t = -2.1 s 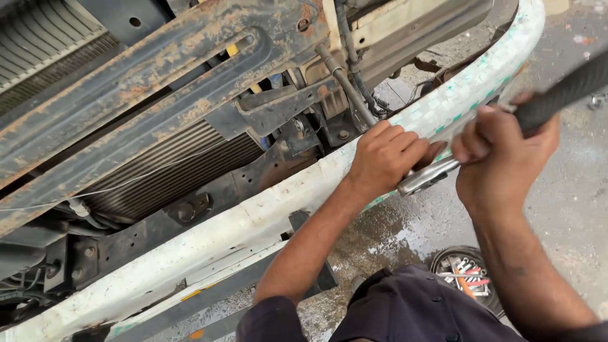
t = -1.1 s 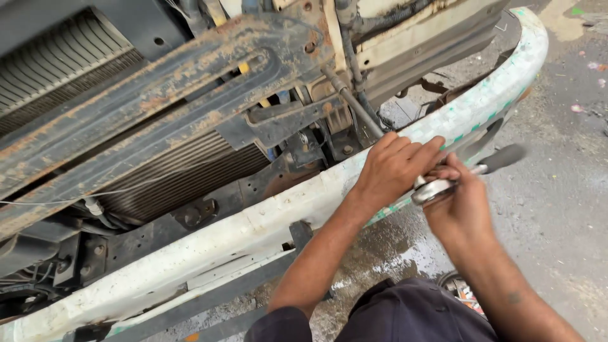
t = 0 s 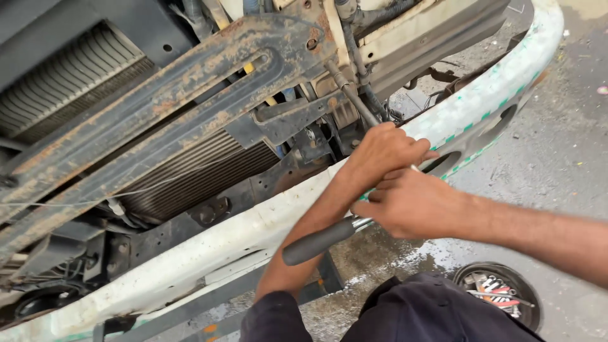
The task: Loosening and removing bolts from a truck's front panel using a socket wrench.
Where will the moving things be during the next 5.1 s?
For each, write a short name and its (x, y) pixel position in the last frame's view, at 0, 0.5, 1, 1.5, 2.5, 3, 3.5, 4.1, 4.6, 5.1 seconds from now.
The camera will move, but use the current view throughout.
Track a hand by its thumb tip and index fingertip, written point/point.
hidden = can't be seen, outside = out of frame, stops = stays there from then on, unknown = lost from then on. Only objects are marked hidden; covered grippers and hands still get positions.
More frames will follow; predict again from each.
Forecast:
ratchet socket wrench with long extension: (410, 176) (424, 165) (423, 173) (415, 163) (426, 177) (487, 190) (510, 178) (447, 149) (402, 145) (382, 152)
left hand: (433, 159)/(408, 155) (441, 153)/(419, 149) (433, 148)/(420, 148) (358, 117)/(367, 98) (346, 63)/(351, 64) (409, 5)/(410, 2) outside (327, 44)/(307, 28) (283, 71)/(281, 79) (287, 78)/(287, 85)
right hand: (388, 205)/(373, 197) (398, 202)/(385, 189) (429, 191)/(428, 179) (410, 187)/(425, 176) (429, 206)/(430, 193) (494, 230)/(492, 217) (532, 222)/(520, 205) (468, 180)/(454, 173) (411, 172)/(403, 164) (381, 178)/(385, 170)

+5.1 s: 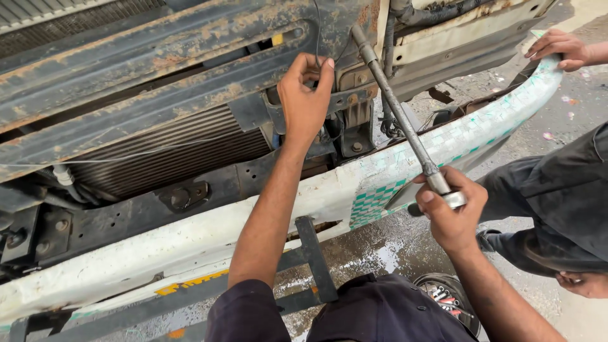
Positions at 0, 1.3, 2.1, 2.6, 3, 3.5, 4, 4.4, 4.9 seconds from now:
ratchet socket wrench with long extension: (427, 163) (436, 133) (438, 161) (414, 170) (452, 135) (439, 133) (409, 151) (423, 146) (450, 137)
left hand: (329, 61)/(326, 69) (448, 224)/(447, 222) (462, 243)/(455, 242) (491, 213)/(473, 212) (381, 234)/(354, 224) (351, 239)/(325, 238) (437, 213)/(442, 199) (477, 218)/(471, 207) (353, 249)/(319, 233)
right hand: (426, 192)/(421, 183) (446, 169)/(435, 149) (434, 184)/(454, 177) (425, 211)/(425, 191) (493, 148)/(435, 110) (475, 141)/(422, 139) (398, 190)/(398, 164) (414, 185)/(414, 143) (490, 138)/(419, 119)

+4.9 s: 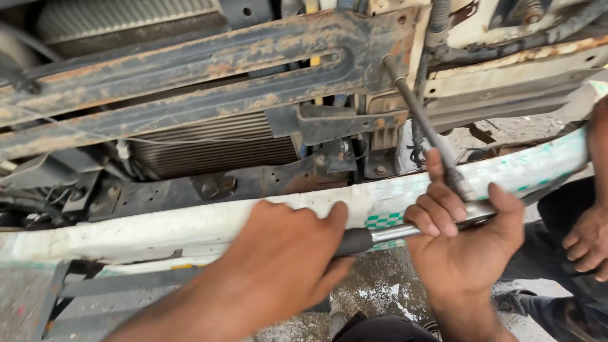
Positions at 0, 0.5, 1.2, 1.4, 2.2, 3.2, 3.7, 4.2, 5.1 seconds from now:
ratchet socket wrench with long extension: (456, 181) (443, 192) (448, 187) (447, 177) (437, 188) (458, 195) (473, 191) (465, 193) (480, 191)
left hand: (345, 266)/(318, 244) (526, 271)/(521, 262) (343, 252)/(324, 229) (336, 255)/(320, 238) (506, 258)/(511, 236) (501, 254)/(495, 246) (378, 224)/(382, 213) unknown
right hand: (498, 189)/(432, 158) (423, 224)/(434, 182) (488, 195)/(426, 160) (482, 191)/(425, 164) (416, 232)/(432, 191) (433, 233)/(438, 217) (477, 225)/(450, 199) (473, 218)/(442, 209) (470, 206)/(445, 191)

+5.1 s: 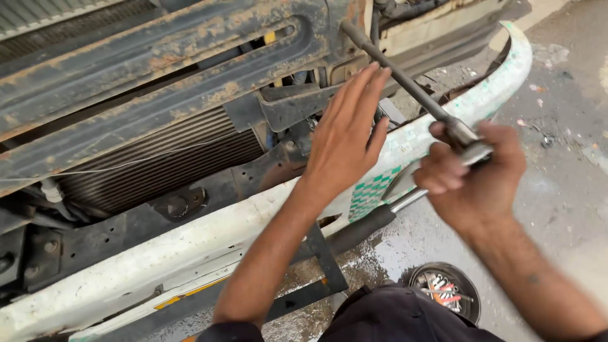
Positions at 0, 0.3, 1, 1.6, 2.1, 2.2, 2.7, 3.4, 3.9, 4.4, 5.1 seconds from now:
ratchet socket wrench with long extension: (450, 125) (443, 139) (423, 143) (452, 125) (453, 129) (455, 130) (434, 131) (441, 127) (440, 143) (440, 140) (466, 149)
left hand: (383, 120)/(383, 68) (390, 106)/(426, 78) (405, 110)/(409, 102) (416, 104)/(426, 88) (425, 106)/(429, 99) (427, 103)/(433, 94) (418, 107)/(423, 99) (421, 100)/(424, 91) (388, 92)/(407, 68) (225, 57)/(203, 17) (277, 59)/(262, 14)
right hand: (448, 140)/(417, 137) (417, 175)/(426, 157) (421, 178)/(413, 163) (456, 161)/(430, 146) (463, 149)/(430, 140) (462, 150)/(427, 144) (459, 156)/(438, 139) (443, 165)/(431, 141) (434, 173)/(431, 150) (438, 169)/(433, 141) (468, 172)/(451, 150)

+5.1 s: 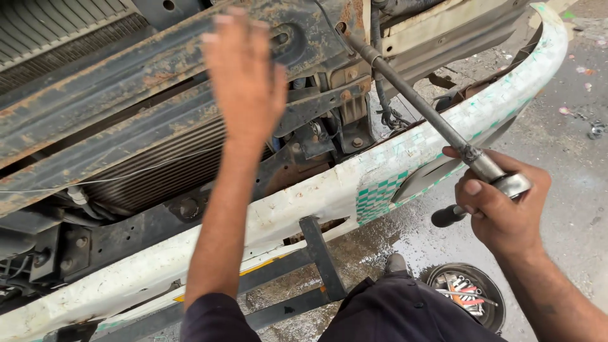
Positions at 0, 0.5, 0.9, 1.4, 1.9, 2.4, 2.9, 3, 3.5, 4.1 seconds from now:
ratchet socket wrench with long extension: (468, 154) (472, 152) (473, 148) (473, 188) (445, 205) (460, 139) (472, 145) (473, 145) (472, 142) (427, 143)
rusty grey slotted metal panel: (171, 90) (163, 91) (175, 105) (147, 129) (148, 154) (177, 117) stops
left hand: (266, 62)/(241, 20) (227, 55)/(177, 12) (237, 64)/(190, 27) (251, 58)/(205, 66) (236, 70)/(221, 57) (215, 92)/(171, 58) (365, 66)/(344, 36) (356, 58)/(345, 39) (306, 48)/(303, 49) (296, 88)/(266, 57)
right hand: (467, 182)/(455, 154) (480, 183)/(457, 157) (482, 178)/(456, 152) (477, 148)/(463, 138) (435, 140)/(406, 133) (473, 171)/(450, 150) (489, 174)/(454, 147) (487, 174)/(454, 144) (507, 163)/(451, 145) (420, 173)/(425, 141)

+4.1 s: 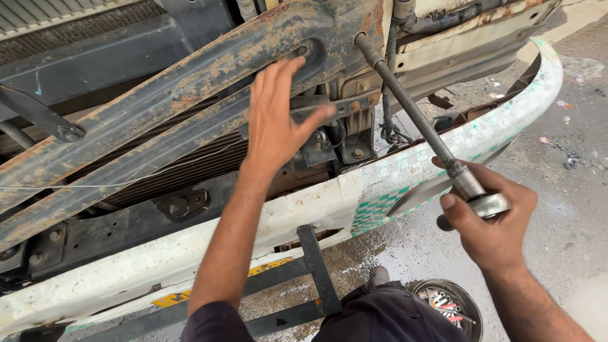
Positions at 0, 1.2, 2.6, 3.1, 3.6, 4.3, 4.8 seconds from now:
ratchet socket wrench with long extension: (452, 166) (484, 136) (457, 153) (437, 159) (445, 146) (470, 153) (435, 150)
left hand: (322, 99)/(294, 64) (254, 88)/(208, 58) (251, 77)/(205, 55) (248, 78)/(202, 56) (246, 83)/(205, 49) (249, 81)/(203, 47) unknown
right hand: (446, 195)/(447, 164) (518, 154)/(454, 132) (453, 202)/(463, 162) (470, 174)/(427, 171) (437, 212)/(450, 172) (479, 197)/(478, 165) (435, 188)/(425, 160)

